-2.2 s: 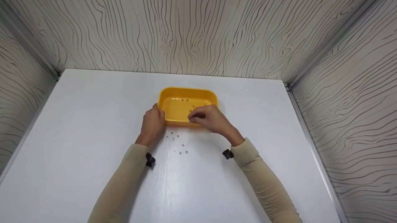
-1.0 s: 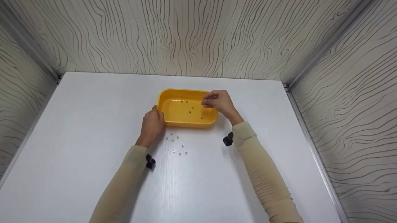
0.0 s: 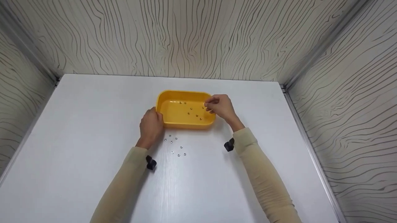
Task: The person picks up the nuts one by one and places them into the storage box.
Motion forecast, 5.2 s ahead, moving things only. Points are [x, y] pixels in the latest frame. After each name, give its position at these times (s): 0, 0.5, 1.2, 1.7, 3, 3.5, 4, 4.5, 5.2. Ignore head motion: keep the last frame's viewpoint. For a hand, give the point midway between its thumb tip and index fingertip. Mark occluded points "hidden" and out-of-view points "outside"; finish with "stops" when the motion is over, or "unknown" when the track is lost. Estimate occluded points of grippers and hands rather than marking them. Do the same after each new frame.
small silver nut: [172, 152] [172, 152] [172, 152] [172, 152] [173, 152] [172, 152] [172, 152] [174, 151] [182, 143]
left hand: [164, 117] [160, 117] [162, 129] [174, 147] [175, 157] [174, 158] [174, 158] [176, 158] [186, 150]
right hand: [210, 110] [212, 115] [213, 109] [212, 111] [216, 112] [213, 110] [208, 117] stops

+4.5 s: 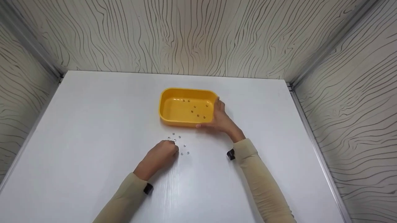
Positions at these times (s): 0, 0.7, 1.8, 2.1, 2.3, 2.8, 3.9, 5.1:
small silver nut: [177, 150] [185, 142] [185, 105] [183, 99] [181, 98] [181, 99] [178, 105] [178, 105]
left hand: [179, 157] [190, 149] [190, 111] [188, 105] [186, 102] [186, 102] [191, 125] [184, 159]

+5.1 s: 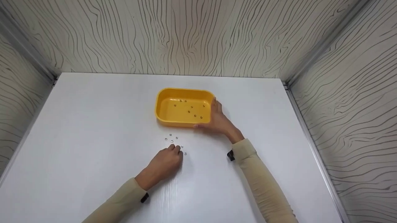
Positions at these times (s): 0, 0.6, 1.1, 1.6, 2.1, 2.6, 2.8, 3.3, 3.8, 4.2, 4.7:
small silver nut: hidden [181, 154] [183, 154] [184, 154] [183, 156] [186, 152] [187, 149] [188, 139] [185, 118] [184, 105] [185, 97]
left hand: [182, 160] [183, 163] [184, 162] [184, 167] [184, 165] [190, 159] [191, 156] [193, 146] [191, 124] [189, 111] [190, 101]

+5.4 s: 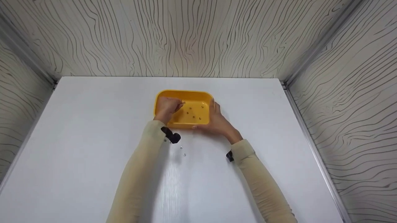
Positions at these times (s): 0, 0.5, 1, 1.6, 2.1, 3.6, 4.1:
left hand: [186, 108] [187, 104] [197, 129] [193, 150] [188, 159] stops

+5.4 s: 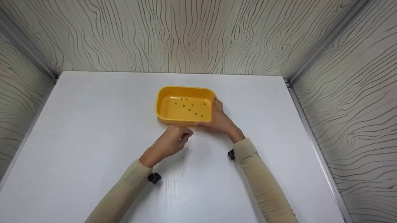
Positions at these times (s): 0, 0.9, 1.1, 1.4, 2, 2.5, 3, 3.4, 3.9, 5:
small silver nut: [192, 133] [180, 98] [179, 96] [178, 97] stops
left hand: [196, 141] [185, 102] [184, 101] [182, 100] [182, 102] [181, 103] [186, 111] [190, 139] [191, 150] [183, 151]

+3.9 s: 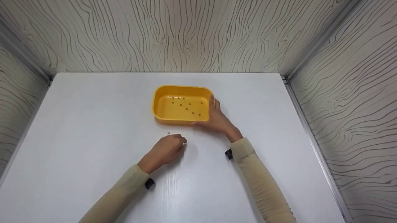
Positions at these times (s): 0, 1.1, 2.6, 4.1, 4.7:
left hand: [189, 150] [181, 151] [182, 151] [180, 155] [190, 150]

